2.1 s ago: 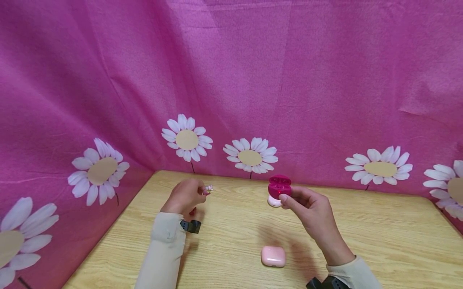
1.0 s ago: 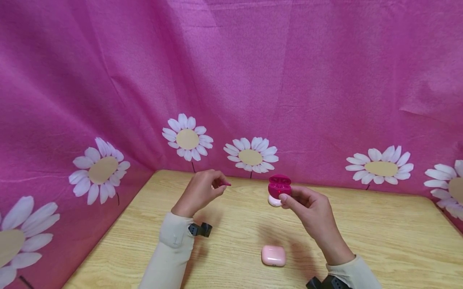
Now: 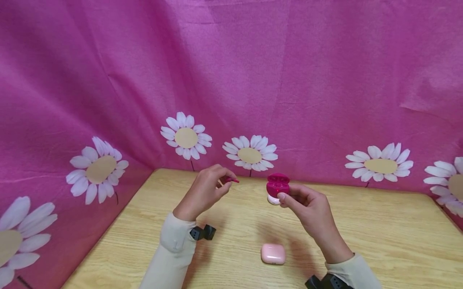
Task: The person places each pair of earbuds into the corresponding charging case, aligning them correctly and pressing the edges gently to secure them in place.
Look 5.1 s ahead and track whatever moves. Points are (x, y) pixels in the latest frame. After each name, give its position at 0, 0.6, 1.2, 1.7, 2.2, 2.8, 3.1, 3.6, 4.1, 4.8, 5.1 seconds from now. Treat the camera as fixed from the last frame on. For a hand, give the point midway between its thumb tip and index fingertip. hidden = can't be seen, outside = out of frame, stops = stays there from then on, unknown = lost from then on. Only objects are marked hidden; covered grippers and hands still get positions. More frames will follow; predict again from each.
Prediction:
magenta earbud: (233, 180) (242, 182) (255, 177) (261, 179) (265, 179) (266, 180) (268, 182) stops
left hand: (238, 182) (243, 180) (259, 176) (265, 177) (267, 177) (268, 180) (269, 181) stops

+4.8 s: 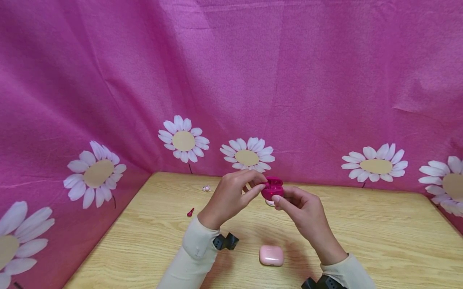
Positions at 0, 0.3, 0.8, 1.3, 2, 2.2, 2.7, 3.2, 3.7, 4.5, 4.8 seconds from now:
left hand: (267, 184) (267, 184) (267, 185) (266, 185) (267, 186) (268, 186) (269, 188) (267, 186) (247, 181) (223, 185) (214, 191)

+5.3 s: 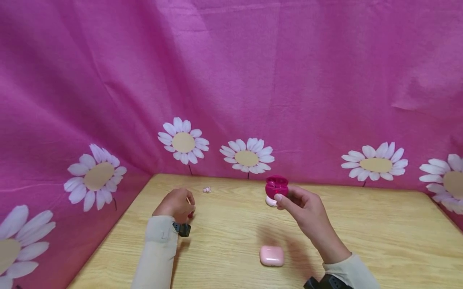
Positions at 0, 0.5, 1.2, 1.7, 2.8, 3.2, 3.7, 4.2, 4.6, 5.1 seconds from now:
magenta earbud: (190, 215) (192, 213) (193, 211) (193, 212) (197, 208) (200, 203) (206, 193) (220, 186) (233, 187) (239, 177)
left hand: (199, 205) (197, 209) (197, 210) (196, 212) (199, 209) (202, 204) (213, 194) (230, 187) (242, 182) (247, 178)

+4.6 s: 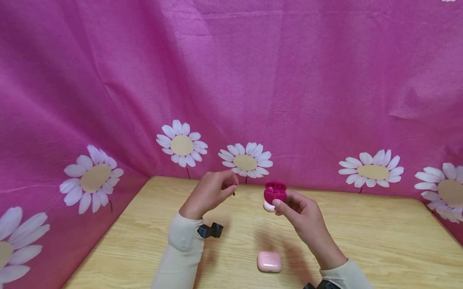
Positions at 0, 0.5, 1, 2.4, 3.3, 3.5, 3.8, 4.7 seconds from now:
magenta earbud: (234, 191) (241, 181) (249, 182) (260, 181) (266, 183) (268, 184) (269, 185) (273, 187)
left hand: (241, 186) (246, 182) (252, 181) (261, 179) (268, 181) (270, 182) (272, 184) (276, 186)

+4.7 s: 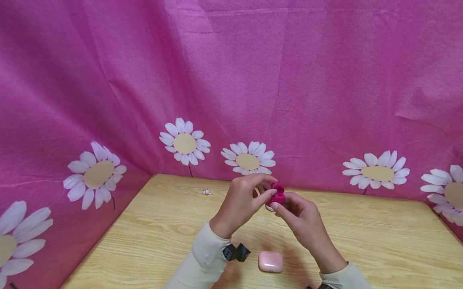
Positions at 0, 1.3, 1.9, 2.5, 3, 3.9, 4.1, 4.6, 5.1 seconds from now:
right hand: (273, 199) (274, 199) (273, 199) (273, 199) (274, 200) (276, 196) (277, 195) (282, 188) (283, 187)

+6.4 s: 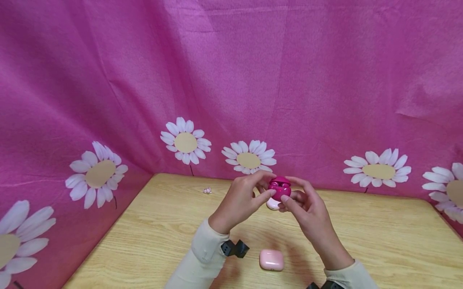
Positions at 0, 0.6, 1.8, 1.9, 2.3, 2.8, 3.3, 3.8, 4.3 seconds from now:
magenta round charging case: (280, 189) (280, 189) (280, 190) (280, 191) (280, 191) (278, 194) (275, 203) (273, 213) (274, 220)
left hand: (277, 183) (277, 184) (276, 187) (276, 187) (276, 187) (276, 190) (272, 197) (270, 208) (271, 214)
right hand: (284, 186) (284, 186) (283, 187) (283, 187) (283, 188) (282, 190) (279, 200) (279, 210) (278, 215)

